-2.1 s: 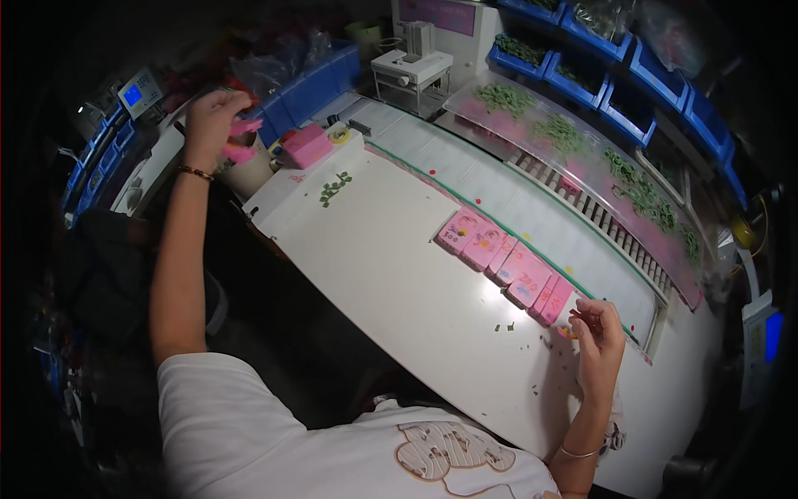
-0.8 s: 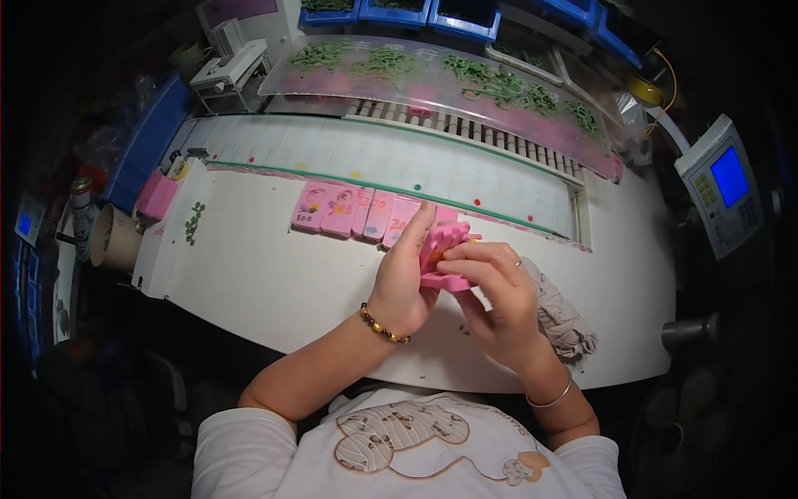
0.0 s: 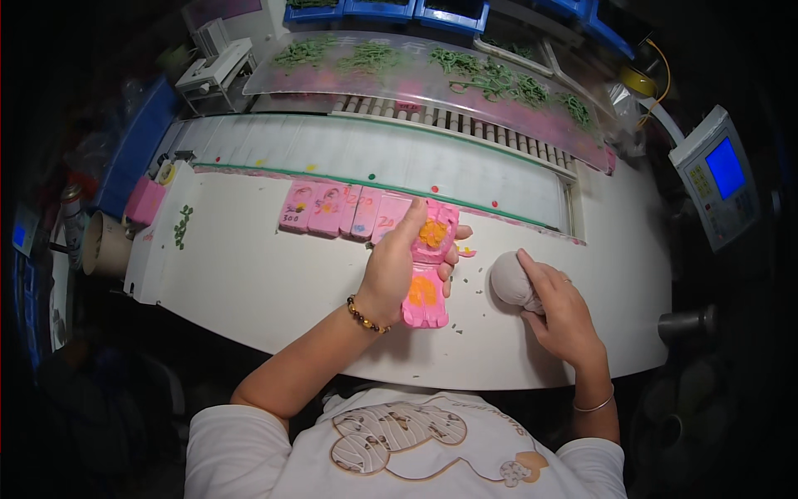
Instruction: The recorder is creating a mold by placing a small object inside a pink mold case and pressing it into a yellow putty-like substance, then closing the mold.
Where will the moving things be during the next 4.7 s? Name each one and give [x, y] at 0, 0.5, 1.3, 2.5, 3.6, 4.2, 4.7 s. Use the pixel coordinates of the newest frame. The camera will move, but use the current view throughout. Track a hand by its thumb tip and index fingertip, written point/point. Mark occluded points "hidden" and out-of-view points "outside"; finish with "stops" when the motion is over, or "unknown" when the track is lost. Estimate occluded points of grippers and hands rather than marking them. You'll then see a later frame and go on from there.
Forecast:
pink silicone mold case: [429, 263] [433, 302] [393, 239] [399, 248] [413, 259] [424, 294] [422, 298]
gray cloth powder pouch: [517, 283] [469, 262] [500, 229] [524, 259] stops
small pink and yellow mold insert: [466, 253] [466, 253] [466, 253] [502, 204] [485, 208] [432, 263] hidden
left hand: [415, 200]/[465, 233] [420, 214]/[459, 235] [356, 182]/[411, 189] [368, 189]/[425, 210] [392, 200]/[440, 227] [412, 217]/[446, 251] [406, 216]/[440, 250]
right hand: [533, 308]/[521, 262] [492, 297]/[457, 261] [519, 271]/[494, 225] [516, 233]/[518, 228] [500, 212]/[497, 213] [443, 257]/[439, 249] [438, 269]/[422, 252]

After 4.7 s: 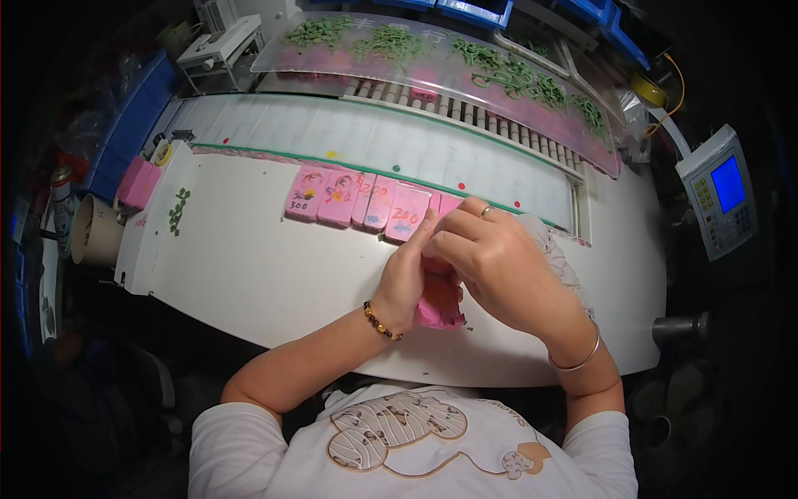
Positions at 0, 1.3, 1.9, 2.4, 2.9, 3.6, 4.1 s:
pink silicone mold case: [438, 294] [472, 271] [493, 257] [494, 266] [489, 262] [481, 265] [480, 270]
left hand: [425, 209]/[457, 245] [453, 226]/[486, 255] [473, 252]/[473, 255] [471, 255]/[477, 247] [469, 249]/[478, 245] [464, 250]/[467, 246] [465, 235]/[474, 246]
right hand: [459, 266]/[446, 248] [454, 254]/[461, 240] [483, 259]/[484, 227] [480, 281]/[488, 252] [480, 275]/[486, 250] [474, 272]/[483, 250] [472, 278]/[486, 263]

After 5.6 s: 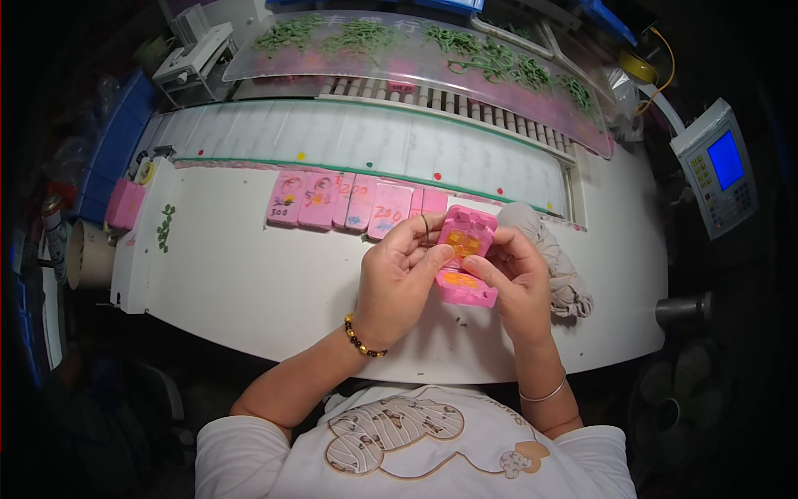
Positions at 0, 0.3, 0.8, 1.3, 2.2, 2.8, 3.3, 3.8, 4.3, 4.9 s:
thin dark rubber band: [425, 225] [433, 223] [434, 226] [436, 228] [437, 236] [438, 239] [437, 241] [422, 227] [436, 232] [436, 228]
left hand: [450, 251]/[448, 217] [454, 257]/[456, 223] [453, 257]/[455, 229] [457, 261]/[456, 231] [454, 263]/[452, 248] [456, 265]/[458, 251] [460, 264]/[461, 243] [446, 251]/[446, 229] [451, 259]/[454, 242] [453, 263]/[457, 230]
right hand: [470, 259]/[474, 241] [473, 256]/[479, 240] [470, 261]/[477, 242] [474, 254]/[474, 236] [468, 250]/[468, 241] [478, 247]/[472, 245] [481, 248]/[478, 244] [473, 262]/[476, 248] [472, 273]/[476, 258] [477, 264]/[481, 250]

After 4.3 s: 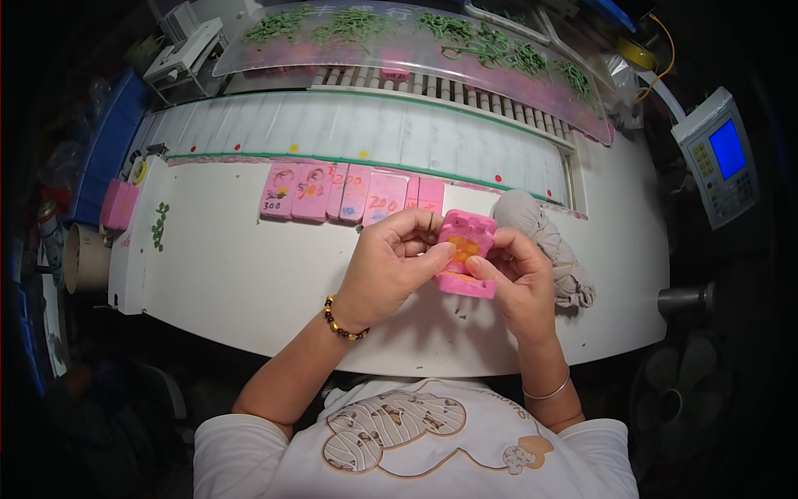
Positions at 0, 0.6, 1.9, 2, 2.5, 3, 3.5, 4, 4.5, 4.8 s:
pink silicone mold case: [466, 253] [459, 258] [463, 247] [462, 245] [466, 257] [443, 224] [469, 235] [470, 276] stops
thin dark rubber band: [431, 221] [432, 216] [431, 221] [429, 220] [436, 223] [404, 212] [428, 219] [463, 264] [473, 279] [474, 284]
left hand: [448, 248]/[451, 231] [450, 253]/[454, 219] [444, 239]/[452, 229] [439, 235]/[449, 229] [460, 250]/[456, 230] [445, 236]/[428, 218] [429, 236]/[451, 205] [453, 291]/[464, 260] [448, 291]/[443, 256] [392, 237]/[398, 227]
right hand: [471, 262]/[474, 247] [475, 253]/[479, 239] [493, 242]/[486, 227] [496, 237]/[484, 222] [475, 260]/[481, 240] [434, 275]/[475, 226] [476, 243]/[479, 215] [478, 280]/[476, 255] [485, 271]/[489, 239] [486, 265]/[484, 234]

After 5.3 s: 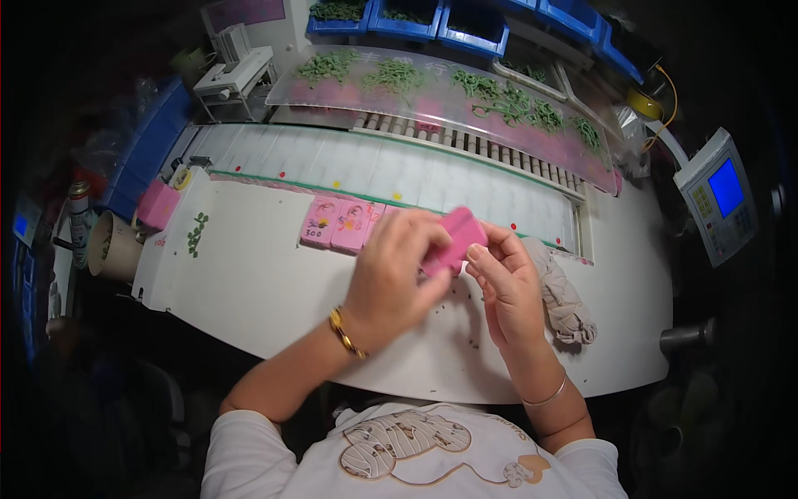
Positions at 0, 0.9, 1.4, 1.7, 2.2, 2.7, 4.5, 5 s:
pink silicone mold case: [454, 240] [300, 140] [300, 140] [300, 140] [300, 140] [300, 140] hidden hidden
pink mold case with red writing: [456, 239] [464, 245] [464, 251] [498, 280] [492, 294] [489, 280] [457, 299] [464, 273]
thin dark rubber band: [456, 228] [297, 139] [297, 139] [297, 139] hidden hidden hidden hidden
thin dark rubber band: [449, 244] [457, 243] [447, 260] [491, 293] [494, 302] hidden [430, 272] [413, 253]
left hand: [436, 260]/[432, 234] [439, 231]/[437, 204] [445, 245]/[471, 248] [465, 269]/[487, 276] [474, 307]/[470, 299] [481, 300]/[483, 304] [453, 330]/[438, 290] [460, 300]/[434, 262]
right hand: [473, 252]/[475, 225] [466, 279]/[486, 225] [456, 316]/[505, 238] [473, 298]/[501, 240] [476, 317]/[480, 253] [479, 313]/[479, 260] [460, 323]/[465, 277] [488, 274]/[484, 243]

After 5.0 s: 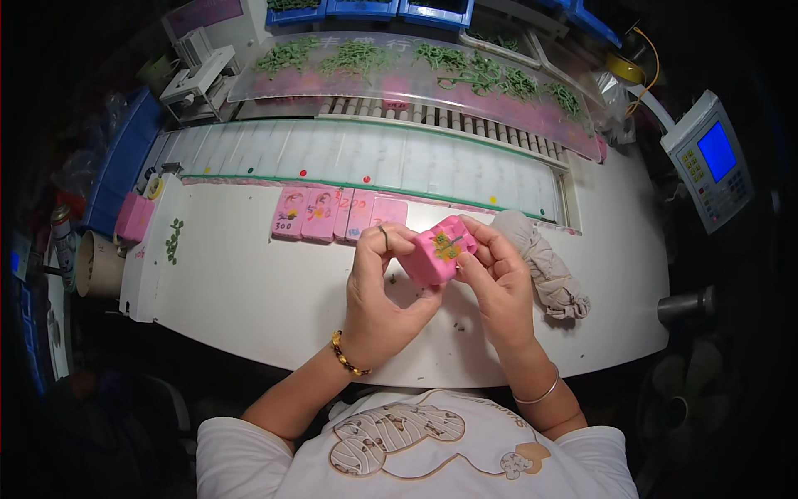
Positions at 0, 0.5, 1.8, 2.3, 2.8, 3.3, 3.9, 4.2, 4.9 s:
pink mold case with red writing: [436, 253] [438, 288] [417, 306] [415, 294] [407, 289] [418, 295] [415, 311] [418, 321] [434, 307]
pink mold insert with green wax pieces: [446, 246] hidden [414, 284] [414, 290] [457, 248] [446, 263] [448, 265] [443, 284] [447, 260]
thin dark rubber band: [384, 237] hidden hidden hidden hidden hidden [414, 229] [417, 231] [424, 237]
left hand: [439, 282]/[406, 244] [423, 254]/[451, 261] [421, 247]/[419, 269] [403, 237]/[420, 248] [401, 219]/[412, 237] [424, 246]/[421, 248] [431, 254]/[433, 237] [444, 280]/[436, 272] [441, 252]/[438, 255]
right hand: [466, 253]/[461, 221] [455, 296]/[440, 247] [438, 296]/[443, 283] [436, 298]/[436, 289] [473, 253]/[476, 245] [463, 260]/[465, 255] [465, 253]/[464, 250] [453, 263]/[448, 258] [470, 241]/[463, 235]

